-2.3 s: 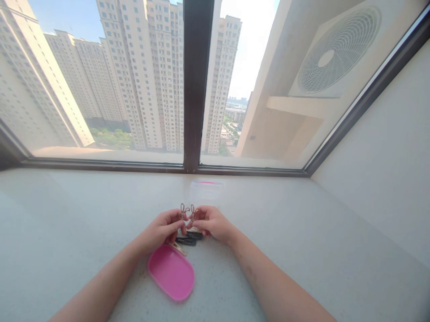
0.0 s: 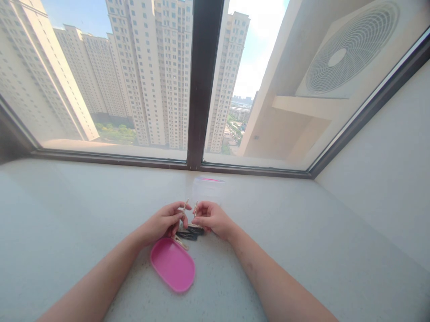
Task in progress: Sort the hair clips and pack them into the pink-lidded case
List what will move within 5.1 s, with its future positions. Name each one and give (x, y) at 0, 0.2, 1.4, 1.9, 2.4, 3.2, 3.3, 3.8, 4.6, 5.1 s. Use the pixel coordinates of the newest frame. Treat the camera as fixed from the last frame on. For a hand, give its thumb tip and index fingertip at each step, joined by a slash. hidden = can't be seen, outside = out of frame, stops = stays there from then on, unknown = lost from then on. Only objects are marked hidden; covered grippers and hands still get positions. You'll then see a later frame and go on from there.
left hand: (186, 213)/(191, 209) (186, 214)/(191, 209) (182, 216)/(188, 208) (183, 216)/(189, 207) (184, 217)/(188, 212) (183, 216)/(187, 209) (182, 215)/(187, 210) (184, 216)/(185, 211) (186, 220)/(183, 216) (186, 213)/(184, 211)

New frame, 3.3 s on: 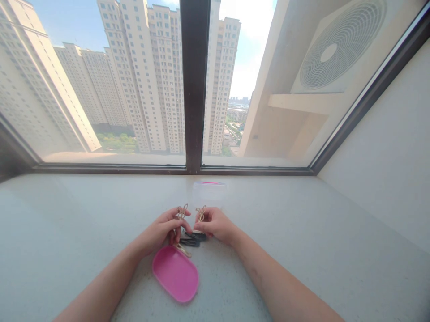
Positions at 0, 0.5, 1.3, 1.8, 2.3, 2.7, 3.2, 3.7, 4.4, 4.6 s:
left hand: (184, 221)/(189, 215) (186, 222)/(187, 217) (188, 226)/(185, 222) (188, 219)/(186, 217) (185, 212)/(185, 215) (180, 207)/(181, 215) (181, 210)/(183, 215) (183, 210)/(184, 215) (186, 218)/(185, 215) (186, 219)/(185, 215)
right hand: (193, 228)/(197, 226) (193, 226)/(196, 224) (195, 228)/(189, 216) (195, 228)/(190, 215) (195, 229)/(190, 209) (195, 230)/(191, 208) (197, 227)/(191, 204) (197, 220)/(191, 210) (195, 223)/(199, 222) (195, 223)/(198, 220)

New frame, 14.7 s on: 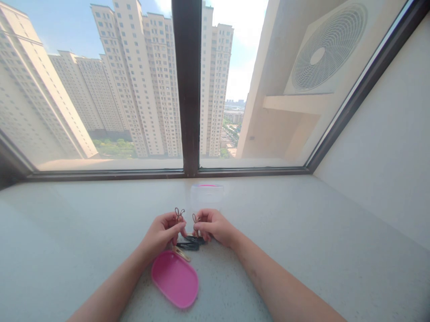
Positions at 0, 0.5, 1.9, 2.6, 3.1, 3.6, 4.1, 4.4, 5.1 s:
left hand: (187, 223)/(185, 225) (187, 223)/(185, 225) (186, 222)/(185, 220) (185, 219)/(176, 218) (185, 220)/(179, 218) (185, 220)/(180, 217) (185, 220)/(180, 218) (186, 219)/(180, 218) (187, 221)/(181, 221)

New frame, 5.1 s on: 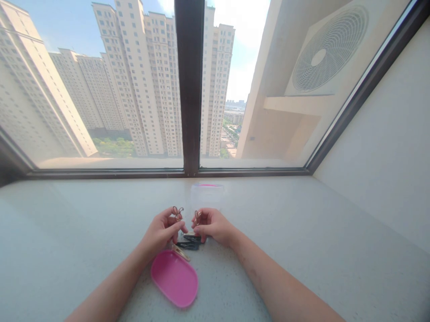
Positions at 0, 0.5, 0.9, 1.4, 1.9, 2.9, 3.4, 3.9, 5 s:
left hand: (187, 220)/(181, 221) (187, 222)/(181, 220) (186, 222)/(181, 222) (186, 222)/(181, 222) (185, 221)/(182, 223) (182, 214)/(188, 208) (182, 216)/(190, 216) (182, 216)/(188, 217) (187, 221)/(183, 219)
right hand: (194, 233)/(194, 223) (195, 232)/(191, 217) (195, 229)/(189, 213) (195, 229)/(189, 213) (196, 229)/(189, 213) (196, 229)/(190, 211) (195, 228)/(190, 211) (196, 229)/(190, 212) (195, 231)/(192, 220)

